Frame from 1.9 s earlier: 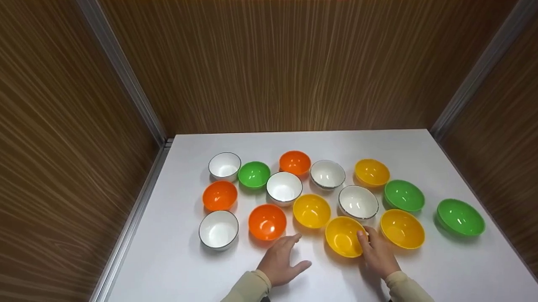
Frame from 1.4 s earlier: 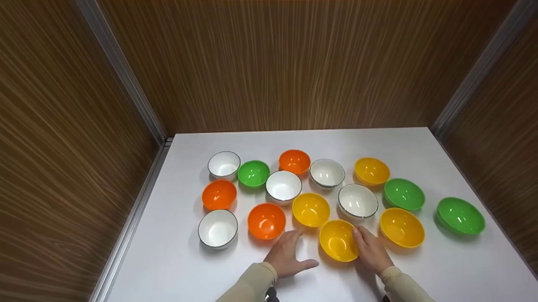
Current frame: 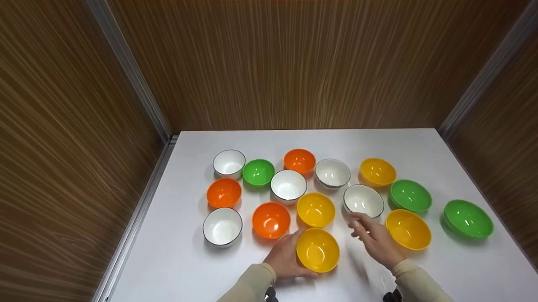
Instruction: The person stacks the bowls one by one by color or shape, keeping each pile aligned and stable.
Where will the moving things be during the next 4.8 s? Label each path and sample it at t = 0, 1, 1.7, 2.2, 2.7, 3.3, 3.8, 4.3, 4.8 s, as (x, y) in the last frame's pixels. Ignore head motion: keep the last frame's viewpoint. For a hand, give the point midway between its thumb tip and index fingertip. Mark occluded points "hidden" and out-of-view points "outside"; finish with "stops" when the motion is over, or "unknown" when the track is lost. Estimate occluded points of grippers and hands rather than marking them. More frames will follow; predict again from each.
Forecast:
yellow bowl: (318, 251) (317, 251) (317, 251) (317, 251) (318, 251) (319, 252) (312, 261) stops
yellow bowl: (409, 230) (402, 227) (402, 228) (400, 226) (389, 220) (350, 227) (325, 246) (321, 251) (319, 250)
right hand: (355, 216) (403, 219) (405, 223) (403, 221) (390, 217) (352, 225) (329, 246) (325, 251) (323, 250)

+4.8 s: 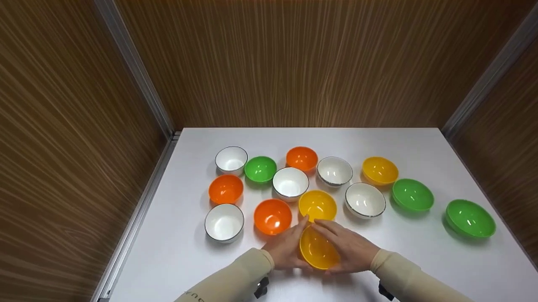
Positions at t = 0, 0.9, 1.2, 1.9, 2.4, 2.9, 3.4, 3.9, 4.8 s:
yellow bowl: (314, 258) (315, 259) (320, 262) (322, 262) (322, 262) (322, 262) (323, 258) (324, 243) (324, 241)
yellow bowl: (320, 247) (321, 246) (322, 245) (322, 246) (323, 246) (323, 245) (324, 241) (324, 231) (324, 237)
yellow bowl: (317, 206) (317, 206) (317, 206) (317, 207) (316, 207) (317, 207) (328, 198) (334, 204) (327, 217)
left hand: (315, 238) (316, 238) (316, 240) (322, 244) (323, 243) (321, 243) (322, 237) (323, 225) (325, 222)
right hand: (324, 247) (323, 243) (331, 211) (331, 193) (326, 186) (328, 187) (343, 183) (347, 190) (336, 198)

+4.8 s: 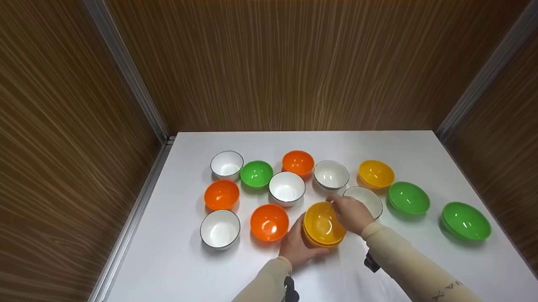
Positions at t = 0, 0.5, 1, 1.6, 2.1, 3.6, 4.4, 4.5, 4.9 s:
right hand: (333, 202) (332, 206) (332, 205) (337, 198) (372, 172) (378, 170) (375, 174) (375, 174) (378, 168)

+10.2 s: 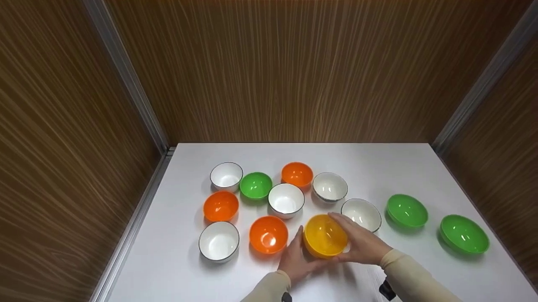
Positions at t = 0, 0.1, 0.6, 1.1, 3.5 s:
white bowl with dark rim: (219, 242) (219, 242) (219, 242) (219, 242) (231, 238)
left hand: (318, 239) (317, 242) (293, 241) (221, 228) (237, 236)
right hand: (336, 234) (337, 233) (335, 204) (320, 190) unknown

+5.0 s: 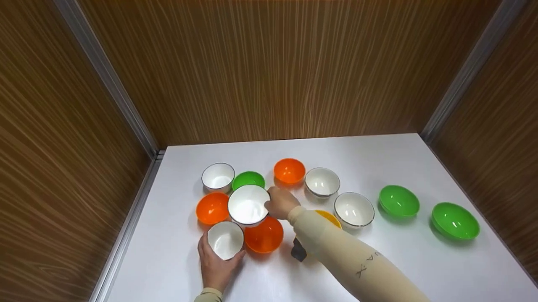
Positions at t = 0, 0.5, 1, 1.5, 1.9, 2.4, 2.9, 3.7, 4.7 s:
white bowl with dark rim: hidden (224, 250) (220, 256) (219, 259) (222, 260) stops
white bowl with dark rim: hidden (228, 224) (221, 233) (220, 236) (223, 238) stops

